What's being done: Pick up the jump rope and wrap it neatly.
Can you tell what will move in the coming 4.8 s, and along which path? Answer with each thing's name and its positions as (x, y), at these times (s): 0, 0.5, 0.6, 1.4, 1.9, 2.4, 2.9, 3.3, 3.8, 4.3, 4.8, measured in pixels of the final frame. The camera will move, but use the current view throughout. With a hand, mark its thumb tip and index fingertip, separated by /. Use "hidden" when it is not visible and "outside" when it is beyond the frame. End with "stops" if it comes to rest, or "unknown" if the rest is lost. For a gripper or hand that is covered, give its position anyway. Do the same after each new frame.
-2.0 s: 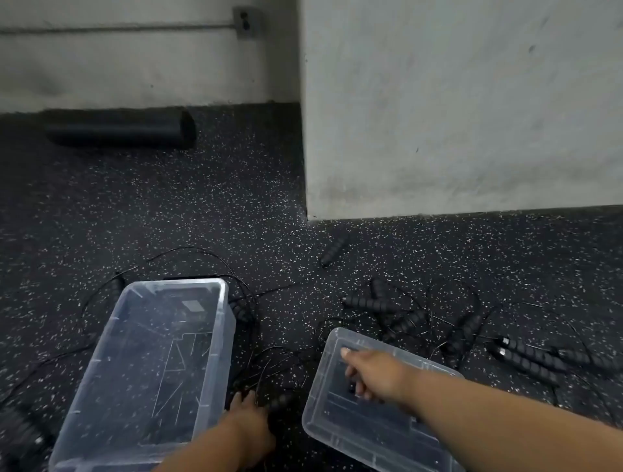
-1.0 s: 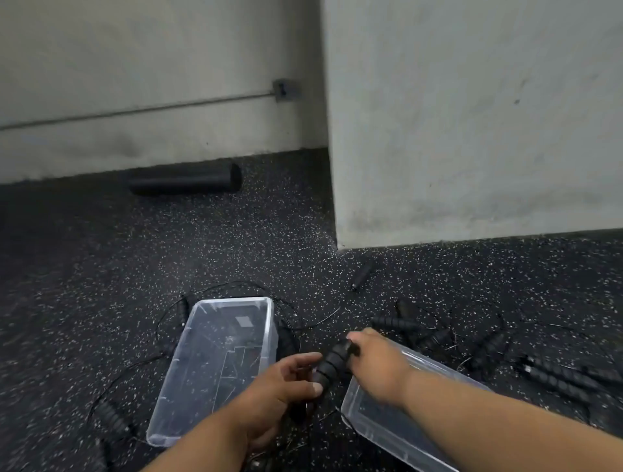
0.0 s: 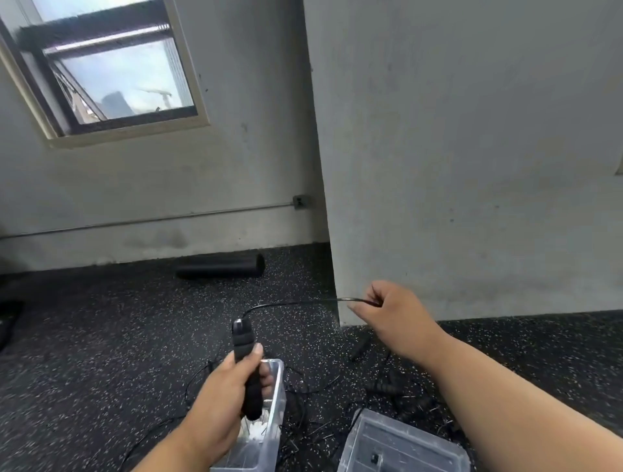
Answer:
black jump rope with foam handles: (248, 365) (340, 371) (336, 357) (298, 373) (307, 366) (296, 280) (301, 359) (311, 343) (267, 293) (329, 402) (314, 365)
clear plastic lid: (404, 453) (404, 453) (404, 453) (404, 453) (404, 453) (404, 453) (404, 453) (404, 453) (404, 453) (385, 433) (407, 455)
left hand: (265, 350)/(266, 355) (359, 380)/(355, 369) (355, 358)/(348, 359) (317, 373)/(323, 343) (321, 350)/(313, 346) (313, 246)/(312, 245) (322, 348)/(320, 331) (333, 332)/(326, 319) (282, 266)/(279, 261) (350, 402)/(351, 369) (331, 347)/(325, 332)
right hand: (349, 302)/(375, 311) (328, 257)/(345, 279) (347, 243)/(344, 263) (355, 258)/(335, 280) (353, 233)/(329, 242) (315, 354)/(304, 358) (347, 249)/(331, 266) (356, 251)/(341, 257) (329, 356)/(326, 374) (319, 242)/(323, 278) (348, 237)/(324, 267)

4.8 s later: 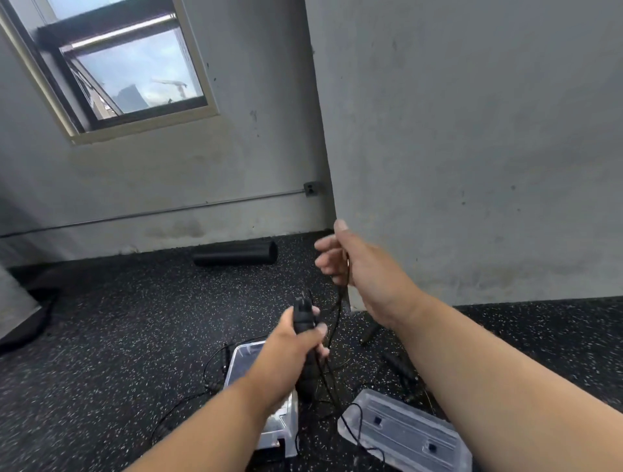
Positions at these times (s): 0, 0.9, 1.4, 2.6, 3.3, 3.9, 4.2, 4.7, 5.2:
black jump rope with foam handles: (307, 346) (302, 364) (280, 301) (306, 351) (276, 304) (276, 355) (287, 376) (291, 380) (288, 394)
clear plastic lid: (404, 433) (360, 384) (359, 396) (388, 428) stops
left hand: (326, 330)/(321, 316) (326, 354)/(323, 335) (295, 283)/(285, 281) (330, 345)/(325, 326) (295, 279)/(290, 262) (278, 320)/(275, 302) (296, 363)/(298, 341) (304, 368)/(294, 340) (299, 371)/(291, 348)
right hand: (338, 223)/(316, 253) (325, 232)/(307, 254) (336, 257)/(328, 243) (332, 244)/(323, 251) (287, 399)/(278, 366) (303, 325)/(311, 342) (300, 320)/(307, 341) (297, 327)/(294, 340) (297, 351)/(286, 345)

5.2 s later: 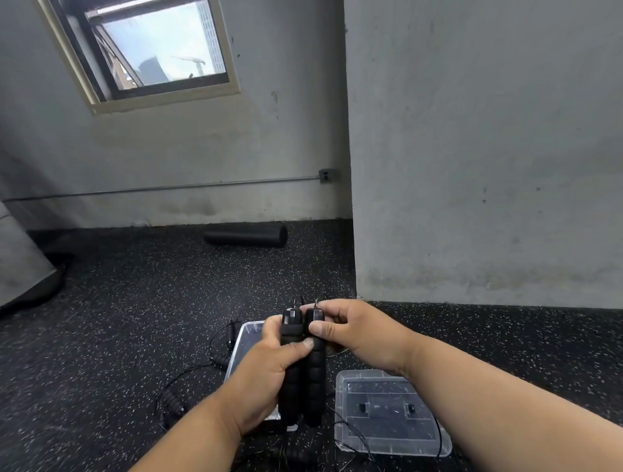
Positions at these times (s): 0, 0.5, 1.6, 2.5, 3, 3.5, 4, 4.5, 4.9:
black jump rope with foam handles: (303, 366) (295, 383) (308, 372) (318, 353) (315, 343) (317, 359) (308, 366) (302, 344) (260, 308)
left hand: (315, 345)/(306, 324) (310, 371)/(290, 333) (323, 383)/(270, 301) (297, 357)/(292, 373) (276, 323)/(288, 347) (277, 325)/(286, 349) (315, 394)/(305, 357) (298, 368)/(286, 355) (286, 320)/(282, 318)
right hand: (314, 326)/(302, 319) (296, 340)/(290, 329) (288, 352)/(304, 348) (329, 377)/(324, 358) (318, 376)/(314, 330) (323, 389)/(302, 349) (329, 370)/(320, 355) (325, 363)/(301, 304) (277, 414)/(286, 418)

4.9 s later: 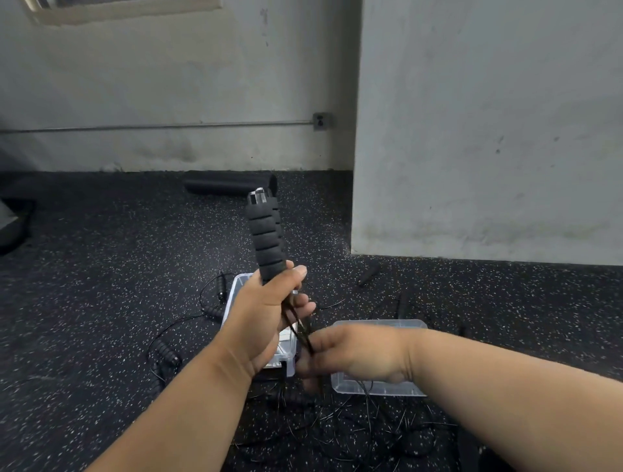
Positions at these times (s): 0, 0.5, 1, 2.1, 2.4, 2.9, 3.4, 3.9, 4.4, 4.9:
black jump rope with foam handles: (273, 258) (326, 310) (325, 295) (324, 339) (327, 339) (330, 349) (307, 310) (357, 350) (298, 287) (334, 344)
left hand: (305, 271)/(298, 269) (315, 349)/(314, 332) (332, 337)/(323, 309) (327, 377)/(325, 332) (325, 380)/(329, 336) (340, 401)/(333, 346) (320, 343)/(304, 319) (347, 397)/(353, 336) (314, 320)/(293, 269) (321, 395)/(334, 318)
right hand: (298, 371)/(305, 374) (344, 287)/(359, 283) (330, 306)/(335, 325) (323, 373)/(313, 325) (327, 374)/(321, 328) (336, 380)/(326, 336) (357, 337)/(348, 345) (350, 312)/(347, 304) (332, 325)/(339, 330) (334, 302)/(347, 298)

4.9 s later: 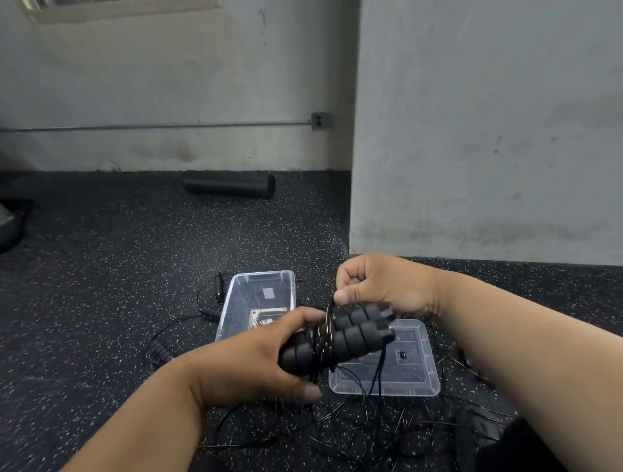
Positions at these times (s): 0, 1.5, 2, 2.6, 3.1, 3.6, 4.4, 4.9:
black jump rope with foam handles: (331, 343) (291, 296) (337, 366) (292, 293) (333, 360) (291, 293) (295, 302) (297, 294)
left hand: (317, 394)/(331, 317) (304, 334)/(294, 271) (318, 418)/(347, 339) (304, 324)/(302, 283) (320, 406)/(343, 329) (303, 325)/(295, 273) (308, 316)/(300, 300) (318, 311)/(303, 288)
right hand: (331, 301)/(344, 297) (311, 316)/(327, 328) (344, 341)/(357, 319) (315, 327)/(317, 332) (327, 326)/(347, 318) (315, 333)/(313, 333) (320, 310)/(329, 331) (327, 275)/(327, 289)

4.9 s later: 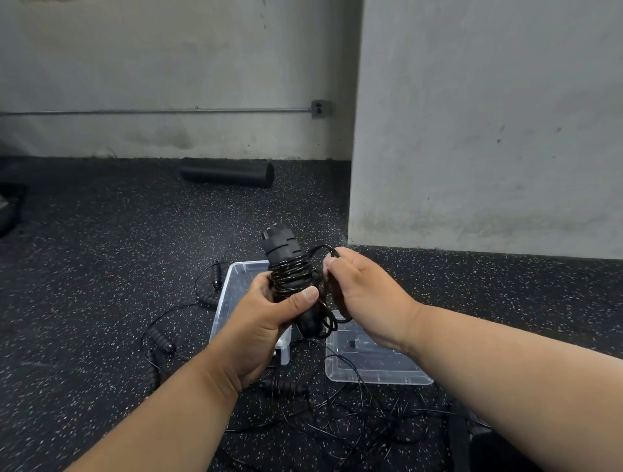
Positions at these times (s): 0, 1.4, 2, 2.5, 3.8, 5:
black jump rope with foam handles: (295, 280) (295, 282) (278, 273) (280, 276) (305, 289) (311, 303)
left hand: (316, 297)/(301, 275) (306, 285)/(305, 275) (298, 273)/(292, 267) (312, 280)/(290, 268) (313, 305)/(319, 281) (337, 335)/(322, 290)
right hand: (326, 261)/(325, 275) (325, 290)/(315, 308) (304, 303)/(323, 267) (301, 317)/(316, 315) (334, 268)/(334, 270) (323, 276)/(335, 289)

